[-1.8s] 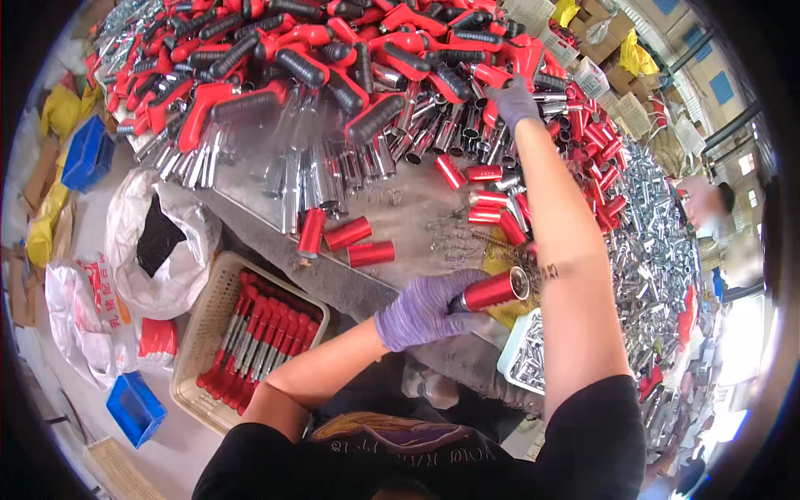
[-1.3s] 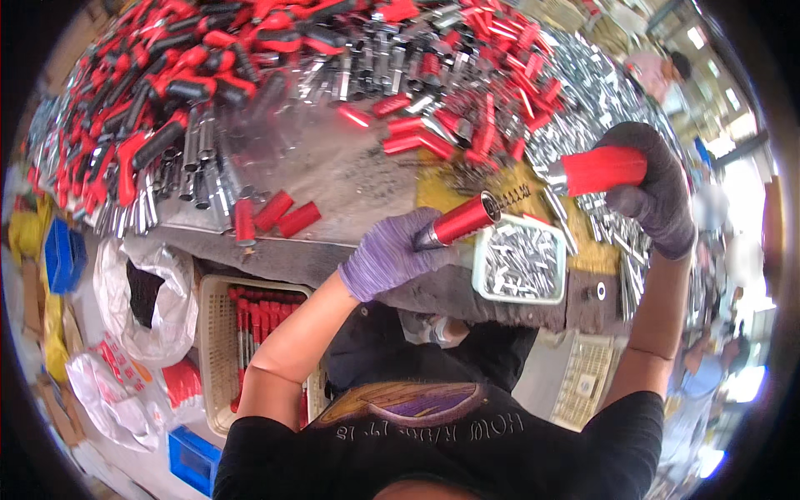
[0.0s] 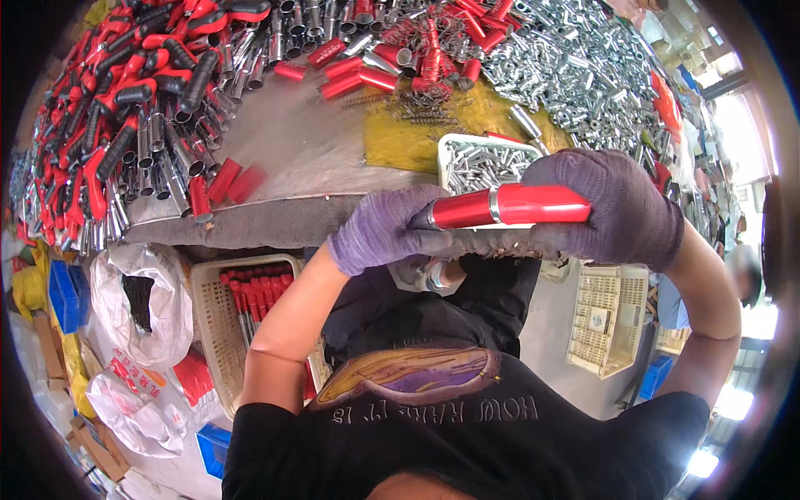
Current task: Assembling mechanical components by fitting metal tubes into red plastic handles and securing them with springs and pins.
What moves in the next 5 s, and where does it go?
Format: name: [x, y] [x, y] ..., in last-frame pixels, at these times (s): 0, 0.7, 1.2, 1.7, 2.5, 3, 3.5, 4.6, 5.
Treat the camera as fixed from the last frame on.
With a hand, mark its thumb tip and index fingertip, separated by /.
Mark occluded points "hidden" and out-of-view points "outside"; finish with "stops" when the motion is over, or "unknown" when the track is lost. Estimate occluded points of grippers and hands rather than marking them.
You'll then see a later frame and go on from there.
chrome tube with red sleeve: [455, 211] [447, 194] [447, 213] [438, 253] [473, 249] [503, 245] [425, 229] stops
red pistol-grip handle: [542, 204] [527, 178] [529, 201] [520, 267] [564, 270] [595, 276] [484, 310] hidden hidden
left hand: [453, 245]/[452, 196] [437, 221]/[425, 176] [439, 236]/[432, 195] [421, 257]/[438, 222] [430, 262]/[436, 230] [459, 249]/[473, 213] [380, 176]/[370, 129] [450, 261]/[446, 233] [449, 262]/[439, 222]
right hand: [545, 229]/[534, 183] [526, 217]/[519, 169] [517, 223]/[518, 205] [526, 286]/[524, 249] [568, 286]/[560, 265] [590, 322]/[586, 289] [539, 290]/[524, 239] [477, 214]/[482, 182] [462, 212]/[460, 178]

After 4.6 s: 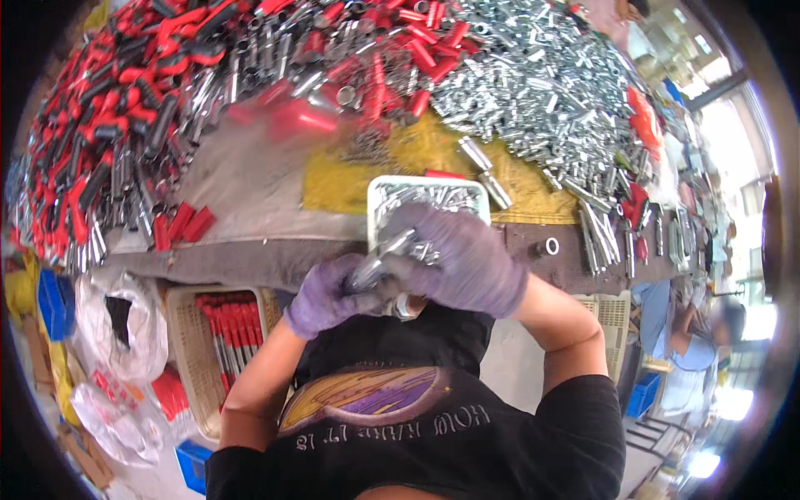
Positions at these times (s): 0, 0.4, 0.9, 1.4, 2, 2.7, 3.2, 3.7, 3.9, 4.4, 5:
chrome tube with red sleeve: [362, 278] [358, 275] [343, 278] [325, 282] [342, 270] [364, 267] [367, 269] [372, 274] [372, 276] [338, 286] [406, 324]
red pistol-grip handle: hidden hidden hidden hidden hidden [325, 326] [296, 297] [294, 293] [296, 292] [356, 333] [426, 345]
stepped metal nozzle: [398, 244] [396, 232] [343, 262] [304, 265] [337, 243] [386, 238] [406, 243] hidden hidden hidden hidden
metal end collar: hidden hidden hidden hidden hidden [510, 147] [408, 245] [394, 264] [396, 270] [331, 255] [387, 309]
left hand: [382, 302]/[382, 274] [380, 304]/[377, 261] [365, 300]/[357, 288] [356, 299]/[351, 300] [367, 290]/[360, 285] [383, 284]/[377, 254] [387, 288]/[387, 260] [395, 295]/[389, 262] [394, 295]/[390, 265] [363, 295]/[365, 282] [415, 329]/[423, 335]
right hand: [390, 264]/[398, 230] [378, 260]/[379, 225] [583, 88]/[583, 87] [561, 84]/[557, 84] [561, 89]/[553, 80] [492, 174]/[499, 132] [396, 270]/[383, 234] [402, 270]/[389, 221] [399, 304]/[386, 255] [383, 299]/[398, 258] [421, 357]/[429, 335]

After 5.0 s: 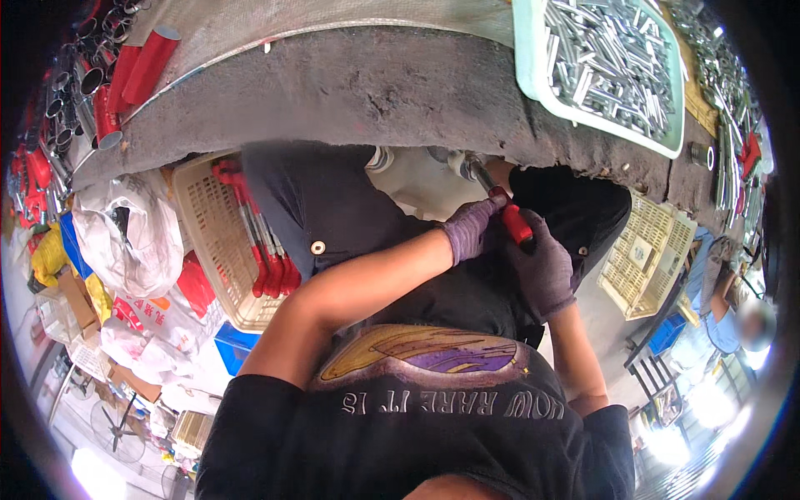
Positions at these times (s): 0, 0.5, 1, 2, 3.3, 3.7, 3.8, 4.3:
chrome tube with red sleeve: [491, 190] [472, 169] [474, 171] [479, 175] [249, 236] hidden hidden hidden
red pistol-grip handle: [515, 222] [504, 182] [500, 189] [493, 205] [233, 196] hidden hidden hidden
left hand: [499, 196]/[508, 205] [487, 174]/[491, 178] [529, 225]/[544, 205] [469, 141]/[470, 139] [253, 199]/[242, 193] [250, 179]/[237, 169] [239, 177]/[229, 167] [218, 206]/[194, 191]
right hand: [513, 243]/[526, 213] [508, 206]/[515, 183] [468, 207]/[467, 200] [493, 221]/[481, 187] [267, 265]/[265, 237] [269, 271]/[266, 243] [279, 292]/[269, 255] [713, 137]/[713, 131]

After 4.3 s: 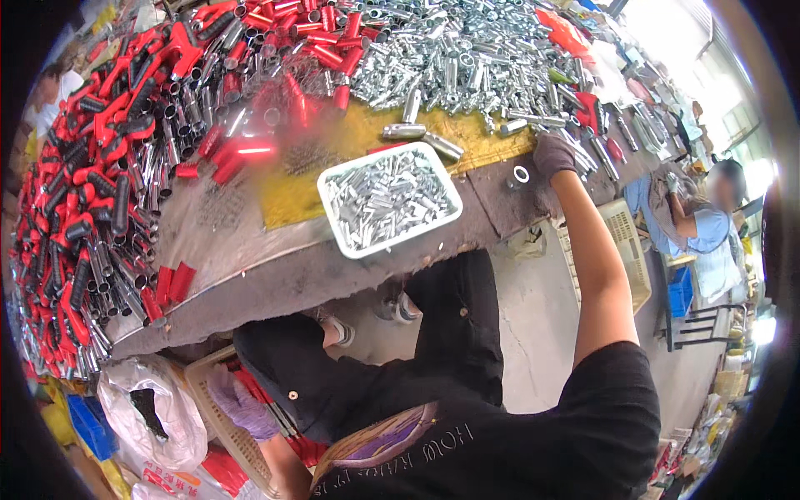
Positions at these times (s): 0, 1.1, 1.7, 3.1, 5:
steel inner barrel with rod: hidden [316, 183] [277, 209] [264, 233] [326, 276]
slotted chrome tube: hidden hidden hidden [253, 76] [327, 237]
left hand: [233, 380]/[214, 373] [333, 222]/[324, 193] [270, 237]/[280, 222] [261, 258]/[266, 241] [331, 276]/[340, 263]
right hand: [543, 143]/[543, 138] [347, 114]/[346, 104] [348, 51]/[344, 55] [241, 84]/[242, 83] [407, 185]/[398, 178]

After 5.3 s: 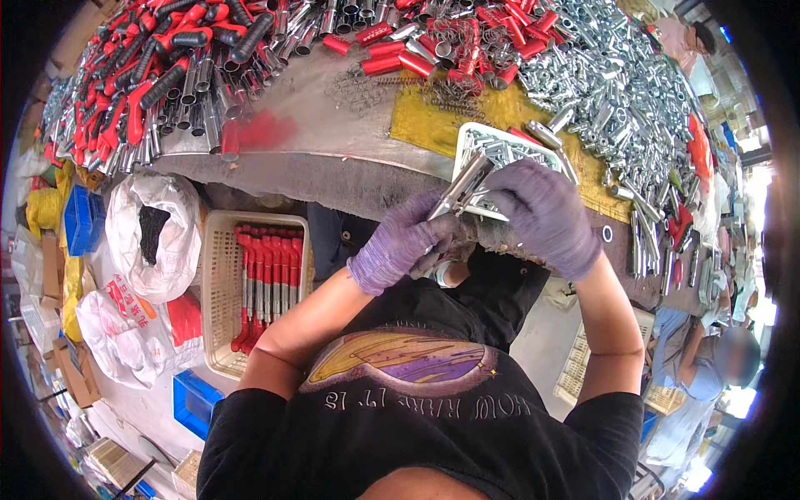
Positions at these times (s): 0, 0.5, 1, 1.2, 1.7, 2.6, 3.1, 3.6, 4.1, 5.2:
slotted chrome tube: [462, 185] [459, 202] [463, 224] [441, 174] [342, 158] [464, 167] [428, 129] [424, 130] [387, 145] [373, 167]
small steel pin: [480, 194] [456, 218] hidden hidden hidden hidden hidden hidden hidden hidden
red metal sleeve: hidden hidden hidden hidden [371, 24] [500, 129] [434, 82] [427, 88] [413, 119] [406, 143]
left hand: [452, 219]/[458, 206] [460, 238]/[459, 213] [465, 254]/[467, 208] [434, 211]/[438, 178] [330, 181]/[353, 176] [457, 198]/[454, 157] [432, 165]/[413, 119] [429, 165]/[412, 115] [410, 155]/[403, 119] [391, 176]/[396, 150]
right hand: [493, 197]/[494, 180] [480, 222]/[470, 196] [479, 217]/[470, 199] [444, 106]/[440, 113] [367, 16]/[384, 13] [490, 149]/[482, 120] [398, 59]/[434, 56] [387, 61]/[427, 66] [379, 52]/[379, 54] [383, 92]/[360, 79]

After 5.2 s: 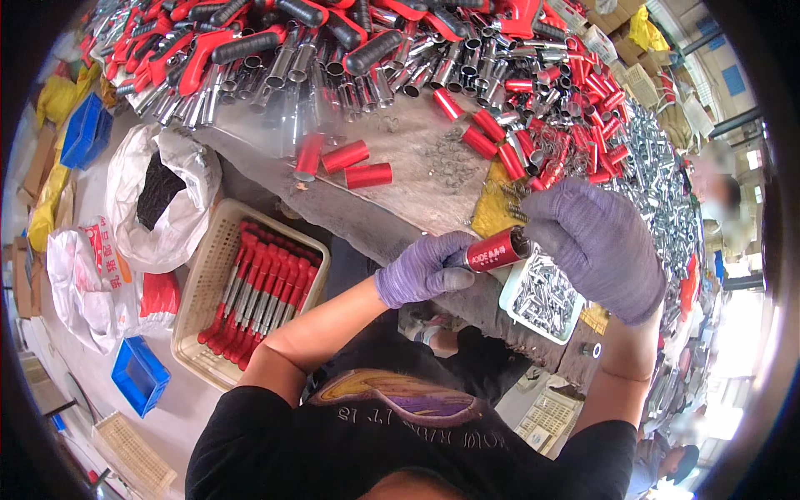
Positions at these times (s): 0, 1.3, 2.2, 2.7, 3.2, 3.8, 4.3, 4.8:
slotted chrome tube: [456, 259] [498, 272] [499, 307] [489, 315] [484, 297] [475, 313] [472, 299] [489, 232]
red metal sleeve: [495, 250] [534, 275] [529, 313] [513, 334] [504, 321] [496, 329] [502, 345] [463, 316]
coil spring: [519, 225] [556, 278] hidden hidden hidden hidden hidden hidden
red pistol-grip handle: hidden [628, 293] [593, 330] [565, 373] [556, 367] [549, 367] [556, 396] [462, 360]
left hand: [475, 278]/[479, 249] [512, 300]/[524, 263] [508, 320]/[515, 289] [486, 323]/[506, 302] [483, 307]/[491, 294] [473, 332]/[492, 310] [486, 314]/[512, 306] [500, 274]/[487, 258]
right hand: [542, 240]/[532, 218] [622, 318]/[634, 278] [581, 351]/[592, 318] [571, 383]/[569, 364] [553, 384]/[538, 374] [555, 368]/[571, 348] [543, 431]/[540, 389] [605, 283]/[609, 279]

